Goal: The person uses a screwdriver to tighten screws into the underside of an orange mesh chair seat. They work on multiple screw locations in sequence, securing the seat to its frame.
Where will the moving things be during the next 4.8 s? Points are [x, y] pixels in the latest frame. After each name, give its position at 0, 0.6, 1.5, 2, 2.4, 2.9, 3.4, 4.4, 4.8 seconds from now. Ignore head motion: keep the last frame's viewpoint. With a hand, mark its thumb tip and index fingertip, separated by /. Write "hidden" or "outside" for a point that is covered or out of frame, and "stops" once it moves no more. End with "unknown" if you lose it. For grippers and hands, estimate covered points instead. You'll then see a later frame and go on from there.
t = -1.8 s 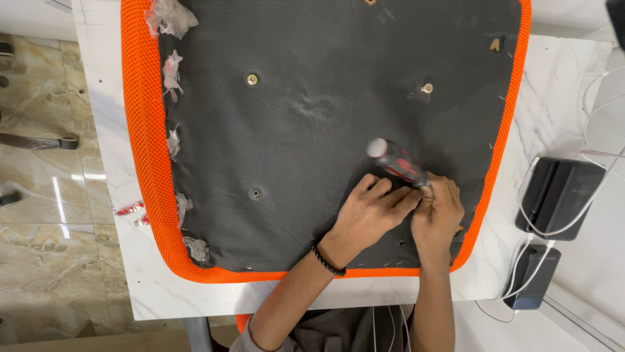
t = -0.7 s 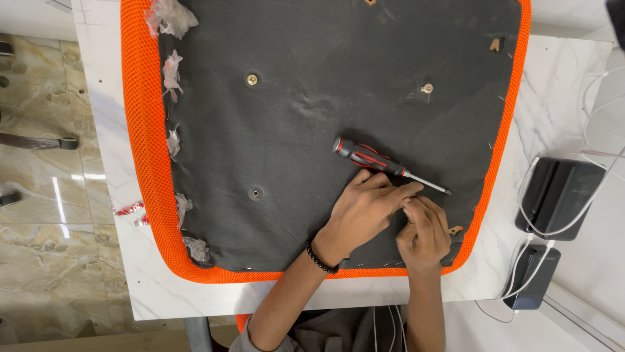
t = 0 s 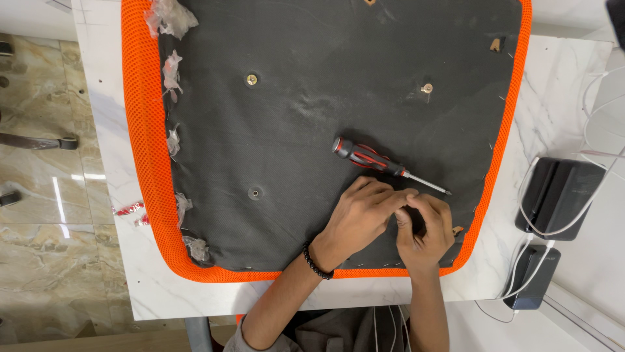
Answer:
red and black screwdriver: [389, 166] [384, 169] [343, 175] [379, 176] [387, 176] [368, 176] stops
orange mesh chair seat: [327, 125] [327, 125] [325, 128] [360, 130] [368, 131] [373, 134] stops
small metal screw: hidden [325, 188] [147, 204] [196, 202] [210, 202] [256, 202] [299, 202] hidden hidden
left hand: [393, 202]/[413, 192] [324, 202]/[344, 180] [130, 198]/[130, 191] [183, 197]/[186, 192] [196, 195]/[205, 188] [289, 204]/[320, 180] [286, 209]/[295, 164] [294, 204]/[294, 191] [285, 204]/[294, 195]
right hand: [397, 206]/[412, 198] [395, 175]/[395, 158] [354, 179]/[354, 167] [382, 180]/[386, 167] [391, 182]/[394, 168] [369, 188]/[375, 175] [304, 204]/[299, 193] [299, 206]/[300, 197] [293, 210]/[297, 197]

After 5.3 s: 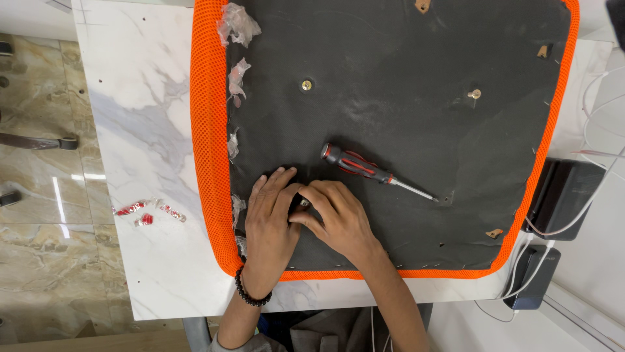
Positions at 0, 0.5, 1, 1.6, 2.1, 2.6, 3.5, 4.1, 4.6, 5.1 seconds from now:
red and black screwdriver: [377, 173] [377, 173] [377, 173] [377, 173] [377, 173] [377, 173] [377, 173] [377, 173] [371, 174] [326, 225]
left hand: [294, 205]/[299, 185] [298, 208]/[298, 177] [298, 207]/[299, 175] [297, 207]/[299, 175] [298, 208]/[299, 174] [298, 207]/[299, 175] [297, 207]/[299, 175] [310, 205]/[301, 179] [306, 200]/[303, 192] [295, 205]/[303, 191]
right hand: [294, 213]/[306, 193] [291, 207]/[305, 195] [294, 206]/[300, 198] [295, 206]/[302, 196] [294, 209]/[306, 195] [297, 209]/[304, 195] [295, 204]/[305, 198] [317, 193]/[329, 175] [394, 192]/[391, 182] [309, 231]/[310, 218]

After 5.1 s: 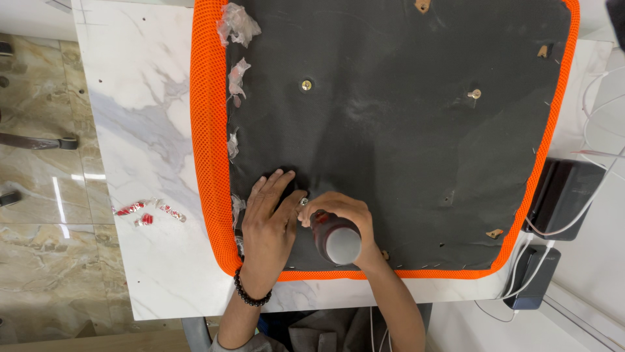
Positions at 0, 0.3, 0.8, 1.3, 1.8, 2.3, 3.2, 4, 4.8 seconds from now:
red and black screwdriver: [325, 225] [331, 246] [333, 245] [316, 264] [316, 261] [311, 258] [311, 244] [313, 241] [316, 236]
left hand: [294, 205]/[302, 191] [294, 203]/[301, 192] [293, 206]/[302, 192] [306, 206]/[305, 195] [312, 212]/[307, 204] [309, 212]/[311, 202] [298, 209]/[309, 199] stops
right hand: [308, 231]/[309, 219] [304, 229]/[305, 224] [303, 236]/[304, 223] [300, 222]/[305, 222] [300, 220]/[301, 220] [309, 216]/[304, 220] [309, 213]/[299, 218] [297, 223]/[297, 216] [300, 216]/[300, 213]

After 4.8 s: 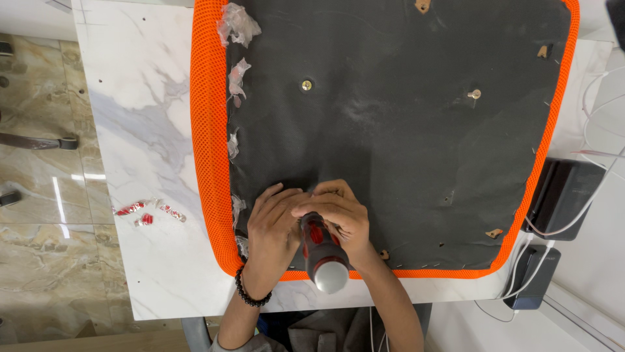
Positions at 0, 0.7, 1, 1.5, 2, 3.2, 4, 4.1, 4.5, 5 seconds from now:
red and black screwdriver: [316, 236] [321, 235] [320, 237] [303, 245] [321, 245] [321, 239] [304, 246] [306, 254] [294, 241] [314, 244]
left hand: [297, 208]/[308, 198] [299, 204]/[306, 197] [300, 207]/[306, 197] [305, 213]/[311, 200] [304, 210]/[312, 195] [301, 208]/[307, 197] [305, 212]/[309, 196] stops

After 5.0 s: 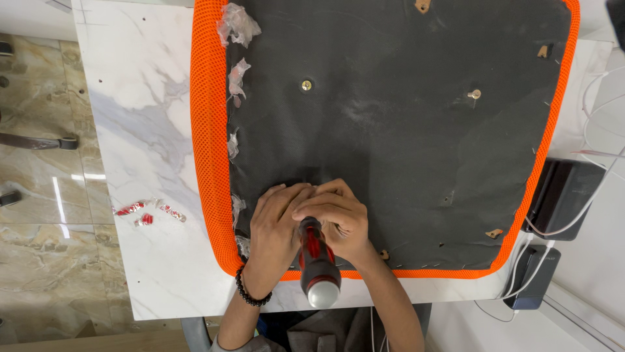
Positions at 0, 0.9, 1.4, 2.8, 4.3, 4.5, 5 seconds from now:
red and black screwdriver: [313, 243] [314, 245] [313, 235] [300, 234] [317, 232] [320, 237] [312, 245]
left hand: [309, 212]/[309, 194] [301, 209]/[308, 197] [295, 209]/[306, 196] [305, 212]/[306, 198] [297, 208]/[308, 196] stops
right hand: [309, 208]/[298, 213] [299, 218]/[302, 214] [303, 211]/[298, 210] [309, 209]/[296, 209] [303, 210]/[302, 208] [298, 219]/[305, 209] [316, 231]/[298, 217]

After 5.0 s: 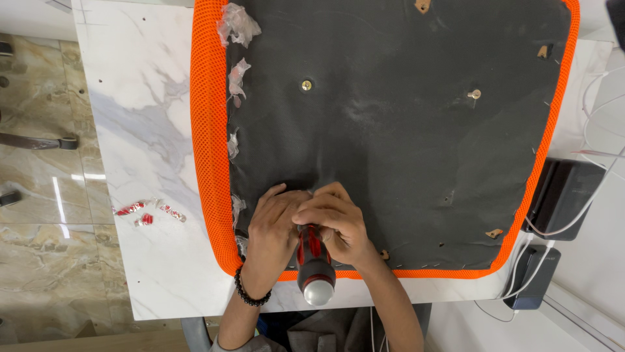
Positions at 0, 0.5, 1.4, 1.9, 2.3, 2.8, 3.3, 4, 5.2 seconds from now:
red and black screwdriver: [311, 245] [323, 240] [319, 241] [308, 254] [305, 250] [318, 242] [323, 239] [406, 150] [538, 121]
left hand: [298, 210]/[308, 197] [294, 211]/[308, 198] [296, 211]/[309, 196] [299, 207]/[306, 193] [301, 203]/[304, 191] [295, 208]/[309, 199] [296, 209]/[309, 198] [299, 187]/[286, 169] [249, 175]/[200, 149]
right hand: [315, 231]/[298, 217] [298, 237]/[309, 214] [304, 227]/[306, 216] [314, 227]/[309, 225] [312, 231]/[297, 220] [317, 215]/[306, 219] [315, 217]/[309, 215] [400, 162]/[389, 164] [524, 150]/[523, 153]

